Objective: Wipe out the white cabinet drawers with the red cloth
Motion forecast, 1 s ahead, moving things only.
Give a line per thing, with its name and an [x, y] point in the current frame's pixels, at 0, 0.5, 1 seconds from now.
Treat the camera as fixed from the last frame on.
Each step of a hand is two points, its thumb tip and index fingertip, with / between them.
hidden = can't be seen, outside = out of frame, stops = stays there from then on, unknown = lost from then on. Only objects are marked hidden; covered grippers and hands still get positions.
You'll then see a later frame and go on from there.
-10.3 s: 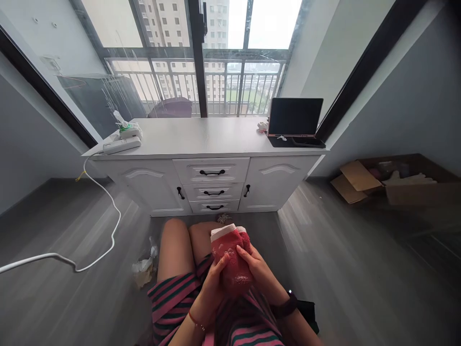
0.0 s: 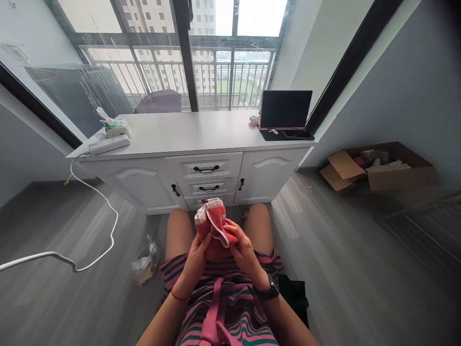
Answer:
left hand: [210, 233]/[210, 223] [201, 224]/[202, 216] unknown
right hand: [225, 240]/[222, 227] [225, 217]/[223, 212] [220, 211]/[220, 205]

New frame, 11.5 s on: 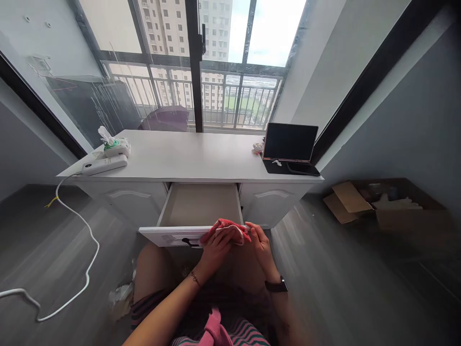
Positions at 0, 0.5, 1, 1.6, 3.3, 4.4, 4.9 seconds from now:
red cloth: [226, 232] [230, 248] [165, 245] [222, 237] [176, 266] [198, 310] [195, 292]
white drawer with black handle: [195, 237] [195, 237] [195, 237] [195, 237] [201, 197] stops
left hand: [228, 245]/[234, 242] [218, 252]/[230, 250] [152, 256]/[170, 253] [219, 246]/[230, 243] [161, 260]/[174, 259] unknown
right hand: [252, 228]/[244, 225] [249, 228]/[245, 226] [248, 228]/[245, 226] [249, 227]/[246, 225] [199, 202]/[199, 203] [220, 286]/[215, 280] [196, 268]/[194, 269]

